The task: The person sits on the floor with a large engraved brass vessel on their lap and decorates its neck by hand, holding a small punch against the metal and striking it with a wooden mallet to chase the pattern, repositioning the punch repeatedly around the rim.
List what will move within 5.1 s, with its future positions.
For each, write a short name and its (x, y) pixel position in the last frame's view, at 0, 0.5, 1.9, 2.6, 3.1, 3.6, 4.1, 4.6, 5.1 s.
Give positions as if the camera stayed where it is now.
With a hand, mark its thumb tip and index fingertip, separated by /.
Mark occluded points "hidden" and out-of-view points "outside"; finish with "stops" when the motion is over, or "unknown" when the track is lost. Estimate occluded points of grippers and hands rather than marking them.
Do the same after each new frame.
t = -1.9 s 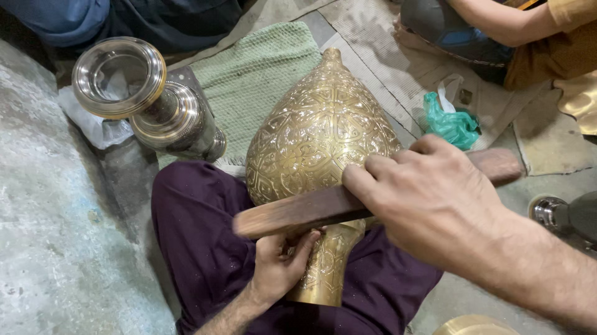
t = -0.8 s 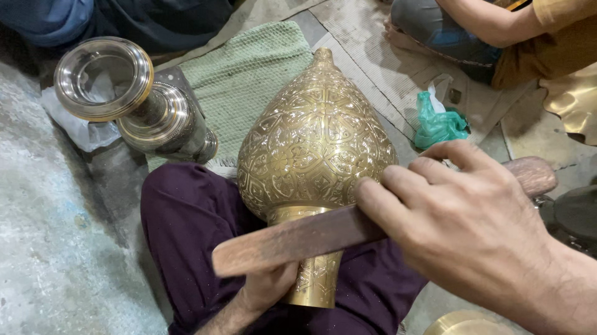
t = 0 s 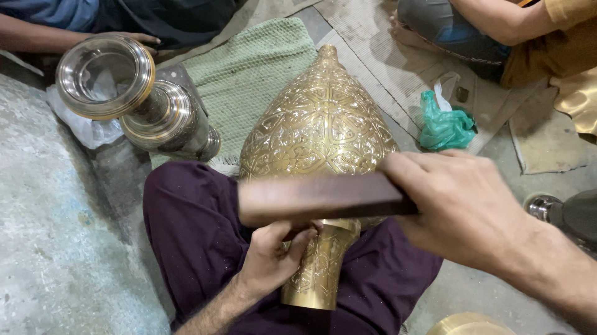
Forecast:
flat wooden mallet: (368, 194) (375, 194) (347, 254) (404, 253) (375, 275) (373, 275) (399, 269) (385, 270) (388, 221)
small metal punch: (308, 222) (310, 224) hidden (317, 246) (298, 265) (299, 265) (304, 267) (307, 262) (277, 207)
left hand: (310, 235)/(311, 224) (311, 233)/(306, 222) (310, 262)/(296, 235) (310, 273)/(304, 252) (309, 259)/(300, 248) (312, 253)/(307, 249) (314, 253)/(311, 249) (311, 251)/(314, 244) (293, 237)/(288, 202)
right hand: (402, 203)/(393, 178) (392, 188)/(384, 179) (375, 251)/(362, 220) (369, 252)/(371, 219) (358, 269)/(355, 251) (357, 267)/(361, 248) (358, 263)/(369, 243) (375, 255)/(363, 246) (402, 207)/(405, 188)

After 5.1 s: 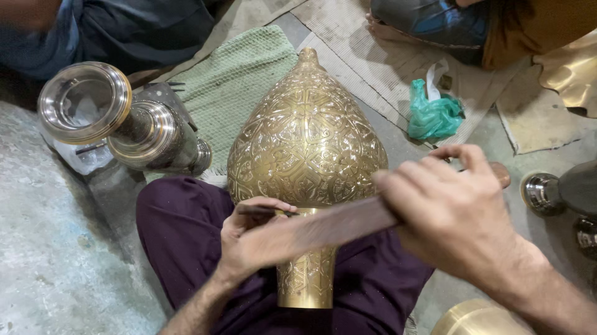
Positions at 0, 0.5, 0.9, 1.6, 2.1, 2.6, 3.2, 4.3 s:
flat wooden mallet: (373, 214) (389, 213) (417, 215) (406, 224) (387, 285) (394, 322) (418, 319) (388, 275)
small metal punch: (267, 211) (318, 218) (323, 226) (338, 224) (343, 257) (339, 280) (345, 267) (335, 253)
left hand: (285, 240)/(278, 206) (310, 234)/(328, 203) (310, 240)/(328, 216) (317, 237)/(343, 219) (322, 251)/(351, 256) (317, 262)/(346, 284) (317, 249)/(347, 265) (314, 252)/(342, 252)
right hand: (386, 199)/(386, 180) (395, 234)/(400, 210) (399, 235)/(408, 208) (399, 241)/(412, 213) (383, 261)/(405, 260) (366, 283)/(393, 287) (382, 277)/(408, 274) (382, 266)/(395, 261)

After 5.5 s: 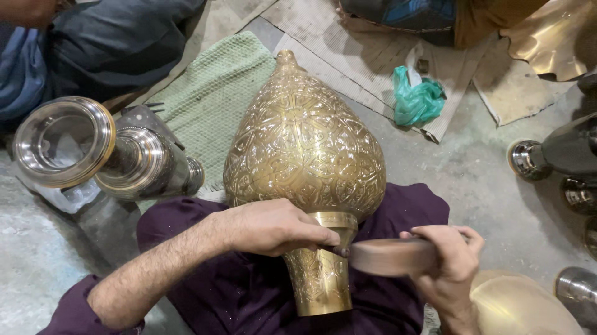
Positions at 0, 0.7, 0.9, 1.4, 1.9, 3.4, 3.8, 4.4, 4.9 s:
flat wooden mallet: (403, 257) (432, 237) (422, 225) (392, 193) (385, 192) (352, 256) (362, 255) (341, 245) (372, 206)
small metal punch: (336, 249) (313, 231) (298, 224) (311, 221) (308, 227) hidden (295, 283) hidden hidden
left hand: (312, 253)/(336, 244) (300, 242)/(320, 228) (303, 240)/(310, 220) (314, 236)/(315, 209) (315, 239)/(313, 213) (334, 274)/(307, 251) (322, 267)/(314, 247) (320, 261)/(311, 241) (309, 249)/(307, 226)
right hand: (411, 252)/(414, 230) (410, 238)/(424, 219) (402, 229)/(416, 214) (408, 202)/(403, 181) (410, 197)/(402, 170) (335, 257)/(335, 229) (336, 265)/(346, 244) (344, 227)/(322, 205) (358, 194)/(350, 177)

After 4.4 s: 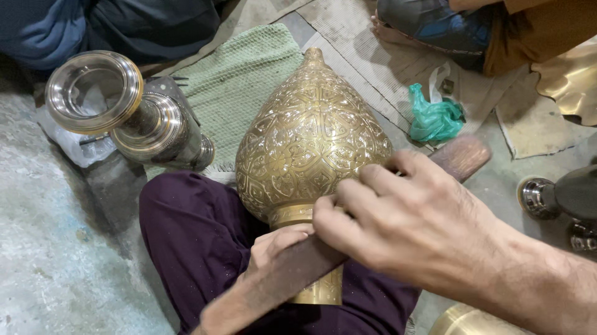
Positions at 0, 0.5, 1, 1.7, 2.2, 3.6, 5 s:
flat wooden mallet: (343, 240) (379, 208) (345, 226) (380, 217) (363, 224) (390, 186) (399, 200)
small metal punch: hidden hidden hidden hidden hidden (268, 207) (334, 217)
left hand: (316, 257)/(311, 235) (307, 243)/(308, 220) (310, 245)/(315, 223) (314, 247)/(326, 228) (318, 247)/(333, 231) (284, 218)/(279, 203) (325, 236)/(338, 213)
right hand: (348, 223)/(331, 197) (367, 195)/(363, 176) (365, 211)/(353, 189) (366, 207)/(347, 182) (371, 213)/(359, 189) (418, 195)/(409, 162) (404, 225)/(406, 195)

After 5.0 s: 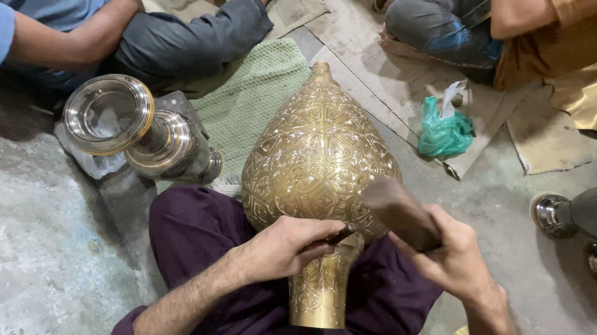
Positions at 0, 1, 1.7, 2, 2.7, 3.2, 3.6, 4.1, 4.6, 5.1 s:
flat wooden mallet: (406, 218) (365, 201) (352, 186) (361, 189) (353, 203) (390, 190) (376, 202) (379, 206) (361, 198) (372, 203)
small metal punch: (339, 235) (306, 238) (303, 238) (306, 239) (309, 244) (311, 238) (313, 241) (325, 233) (304, 241) (315, 233)
left hand: (330, 254)/(343, 231) (311, 249)/(306, 230) (310, 252)/(304, 225) (312, 252)/(307, 226) (313, 253)/(307, 234) (317, 252)/(310, 221) (317, 254)/(311, 235) (323, 249)/(324, 223) (311, 254)/(304, 229) (316, 249)/(312, 218)
right hand: (411, 244)/(413, 214) (395, 203)/(380, 189) (378, 200)/(377, 173) (376, 199)/(375, 175) (388, 203)/(362, 185) (407, 203)/(396, 177) (396, 202)/(382, 190) (396, 214)/(395, 196) (394, 207)/(387, 189) (388, 206)/(383, 187)

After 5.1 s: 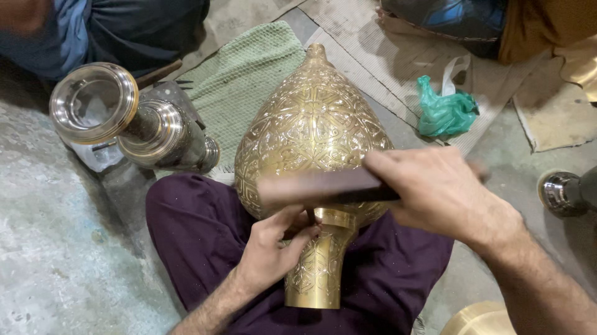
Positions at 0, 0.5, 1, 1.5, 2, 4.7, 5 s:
flat wooden mallet: (366, 184) (381, 193) (411, 198) (400, 210) (417, 194) (420, 201) (419, 201)
small metal punch: (312, 217) (329, 217) (341, 223) (340, 224) (267, 200) hidden hidden
left hand: (313, 233)/(308, 203) (324, 232)/(332, 208) (329, 239)/(348, 215) (327, 239)/(348, 213) (274, 212)/(270, 187) unknown
right hand: (383, 187)/(376, 167) (399, 203)/(397, 182) (400, 219)/(406, 199) (410, 222)/(413, 207) (397, 206)/(399, 199) (405, 195)/(403, 182) (404, 195)/(402, 182)

